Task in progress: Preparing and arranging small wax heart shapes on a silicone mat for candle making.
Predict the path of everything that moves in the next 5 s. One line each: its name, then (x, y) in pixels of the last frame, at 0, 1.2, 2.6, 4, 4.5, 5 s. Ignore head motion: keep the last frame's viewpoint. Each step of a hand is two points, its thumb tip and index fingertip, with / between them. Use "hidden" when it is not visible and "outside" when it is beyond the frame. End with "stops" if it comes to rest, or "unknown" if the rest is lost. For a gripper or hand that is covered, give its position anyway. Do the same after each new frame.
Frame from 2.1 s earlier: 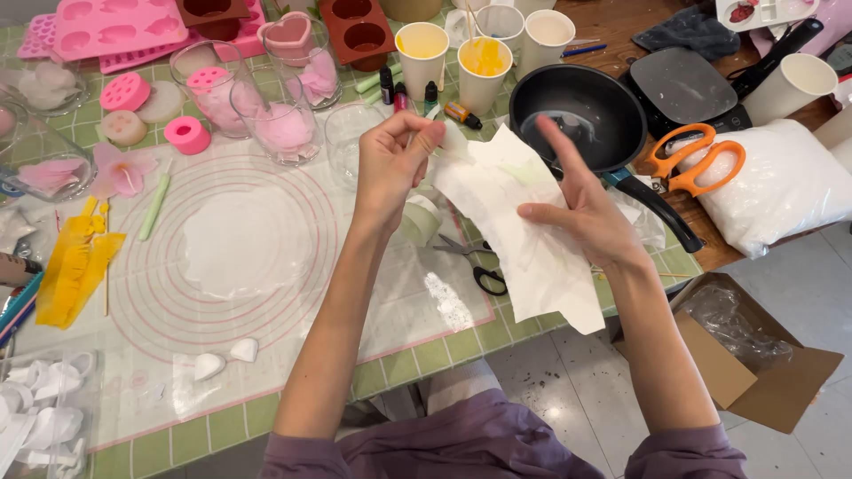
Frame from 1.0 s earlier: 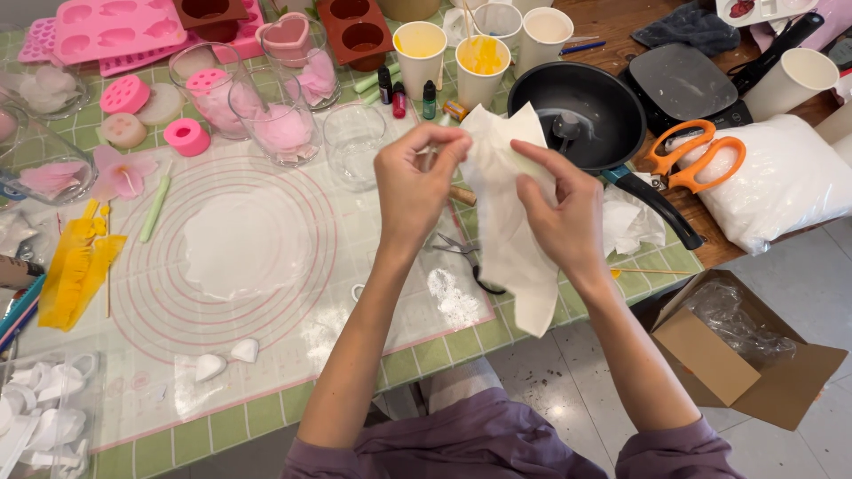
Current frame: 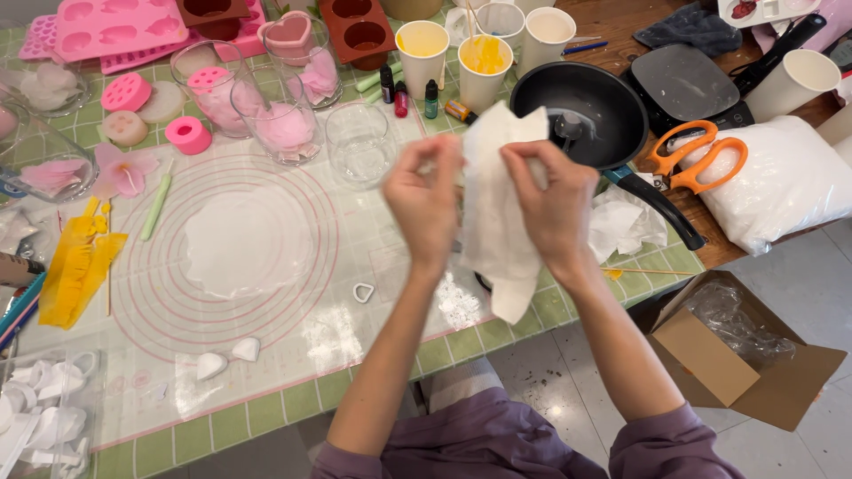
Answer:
white paper towel sheet: (501, 213) (511, 232) (502, 237) (527, 244) (558, 237) (553, 256)
thin pale green wax petal: hidden hidden hidden (494, 188) (428, 166) (433, 182)
left hand: (451, 144)/(454, 143) (496, 165)/(494, 165) (487, 161)/(484, 156) (485, 186)/(473, 138) (421, 149)/(429, 134) (429, 168)/(435, 160)
right hand: (509, 153)/(512, 146) (508, 161)/(511, 154) (494, 187)/(497, 170) (523, 175)/(520, 170) (594, 160)/(583, 162) (587, 178)/(576, 184)

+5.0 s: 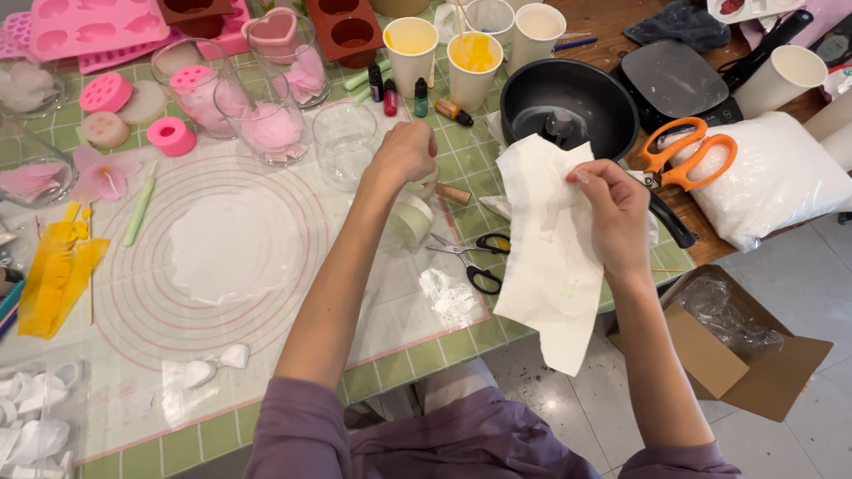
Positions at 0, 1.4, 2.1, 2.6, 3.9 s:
white paper towel sheet: (549, 253) (782, 212) (778, 310) (660, 366) (716, 308)
crumpled white tissues: (631, 216) (631, 216) (621, 219) (625, 216) (597, 203)
left hand: (422, 164)/(428, 156) (496, 202)/(497, 166) (583, 230)/(571, 225) (564, 216)/(589, 191) (570, 257)/(580, 248)
right hand: (583, 174)/(571, 180) (823, 188)/(823, 204) (828, 332)/(821, 339) (682, 329)/(680, 311) (766, 279)/(742, 276)

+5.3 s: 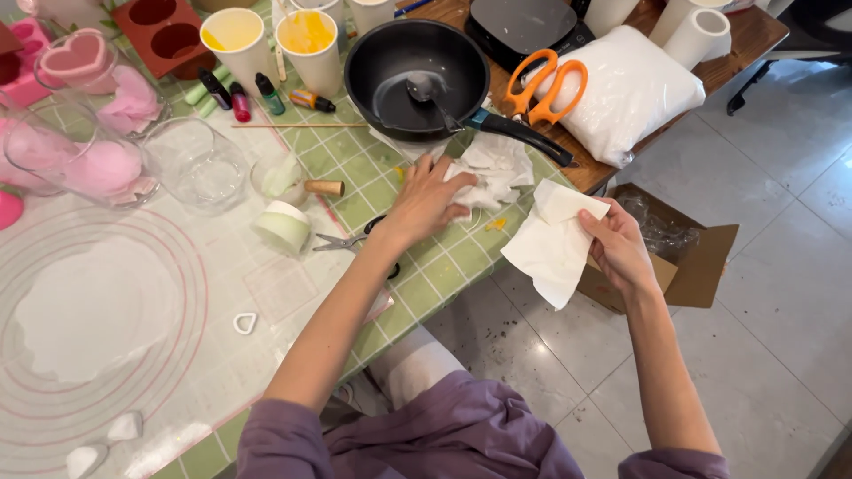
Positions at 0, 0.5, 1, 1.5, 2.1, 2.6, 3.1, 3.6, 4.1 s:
white paper towel sheet: (552, 242) (557, 242) (558, 255) (551, 267) (516, 241) (515, 234) (542, 245) (550, 257) (564, 281)
crumpled white tissues: (490, 170) (497, 176) (499, 179) (424, 160) (488, 175) (469, 177) (488, 177) (404, 160) (397, 188)
black-handled scissors: (355, 241) (355, 241) (355, 241) (355, 241) (355, 241) (373, 250) (334, 274) stops
left hand: (467, 217)/(475, 182) (462, 202)/(493, 164) (483, 199)/(495, 175) (400, 185)/(401, 156) (479, 216)/(475, 152) (373, 245)/(386, 207) (487, 221)/(501, 172) (402, 185)/(393, 162) (399, 210)/(396, 184)
right hand: (585, 210)/(582, 204) (589, 211)/(586, 204) (585, 220)/(580, 210) (575, 234)/(565, 224) (544, 208)/(541, 190) (541, 197)/(537, 184) (562, 214)/(557, 202) (573, 225)/(565, 216) (591, 253)/(584, 243)

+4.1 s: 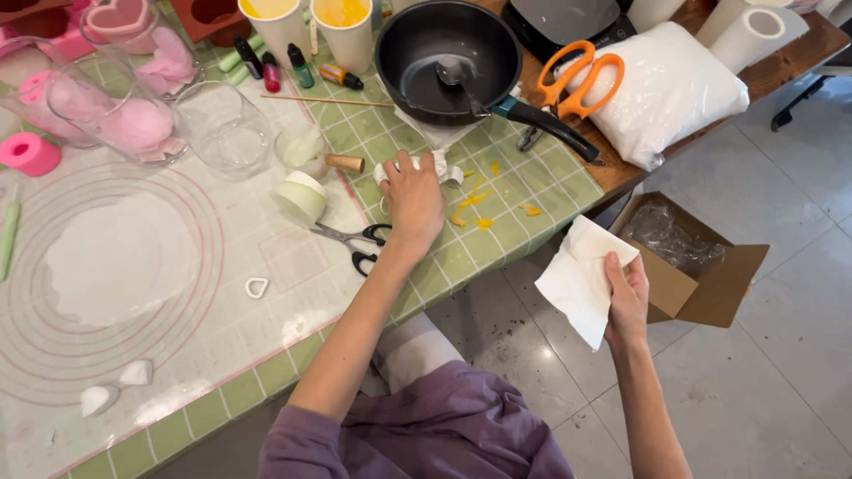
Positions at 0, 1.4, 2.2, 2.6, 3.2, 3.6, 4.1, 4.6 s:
white paper towel sheet: (582, 279) (573, 258) (579, 258) (586, 256) (619, 273) (636, 281) (694, 332) (710, 283)
crumpled white tissues: (426, 168) (515, 187) (489, 157) (484, 168) (461, 156) (461, 177) (648, 286) (643, 283)
left hand: (425, 189)/(426, 162) (550, 235)/(551, 193) (523, 171)/(519, 156) (522, 202)/(525, 182) (478, 149)/(477, 144) (436, 142)/(447, 143) (638, 255)/(645, 260) (633, 255)/(638, 258)
right hand: (614, 254)/(607, 244) (607, 245)/(606, 243) (619, 246)/(617, 241) (626, 245)/(623, 237) (653, 268)/(653, 259) (661, 299)/(664, 286) (708, 352)/(710, 349) (699, 292)/(711, 306)

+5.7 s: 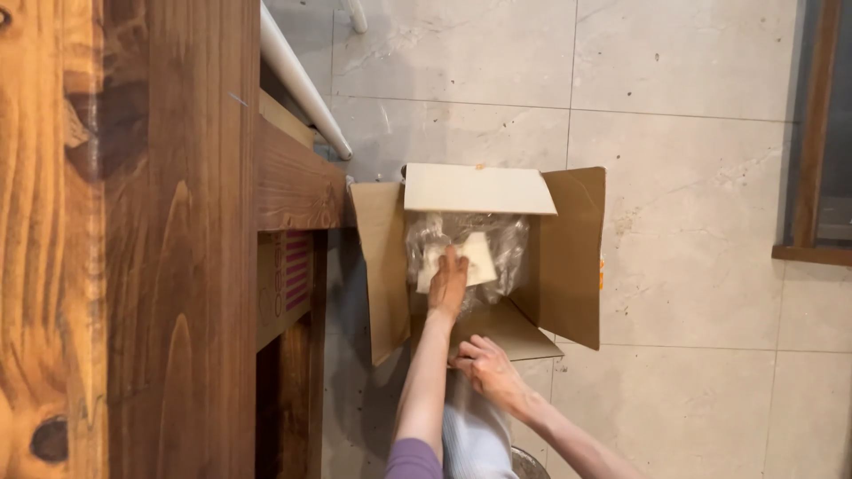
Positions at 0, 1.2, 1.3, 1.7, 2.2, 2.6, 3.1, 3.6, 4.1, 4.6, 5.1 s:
white paper towel sheet: (459, 262) hidden hidden hidden (386, 229) stops
open cardboard box: (477, 259) (404, 217) stops
left hand: (460, 274)/(465, 261) (344, 307)/(345, 295) (297, 415)/(295, 395) outside outside outside outside outside outside (361, 474)/(357, 463) (351, 406)/(351, 398)
right hand: (465, 369)/(453, 363) (369, 227)/(370, 224) (371, 197)/(369, 181) outside outside outside outside outside (352, 375)/(343, 367) (433, 202)/(427, 197) (404, 242)/(410, 219)

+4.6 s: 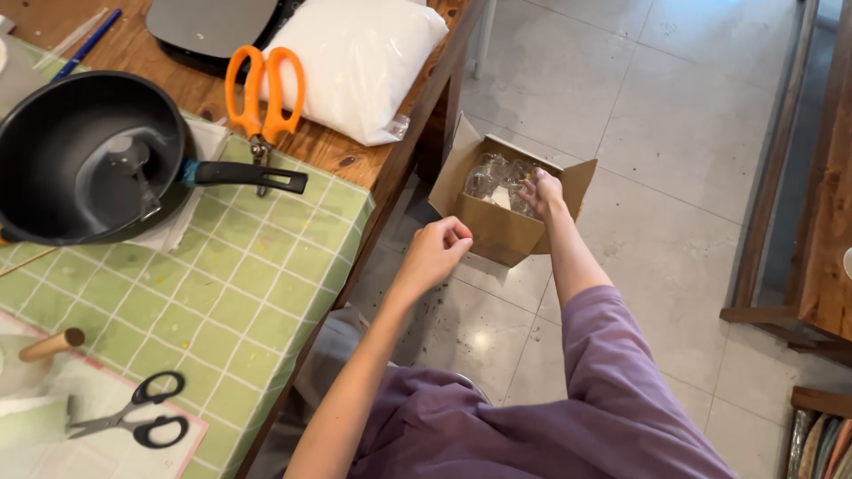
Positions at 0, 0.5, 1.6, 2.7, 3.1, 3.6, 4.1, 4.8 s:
open cardboard box: (506, 197) (506, 197) (455, 249) (444, 226) stops
pale green round candle: (32, 423) (32, 423) (32, 423) (32, 423) (32, 423) outside outside outside
left hand: (469, 241)/(466, 240) (464, 223)/(464, 223) (440, 227)/(443, 229) (376, 242)/(379, 231) outside outside outside outside
right hand: (542, 170)/(536, 169) (504, 203)/(513, 190) (488, 297)/(499, 277) (415, 236)/(404, 233) outside outside outside outside

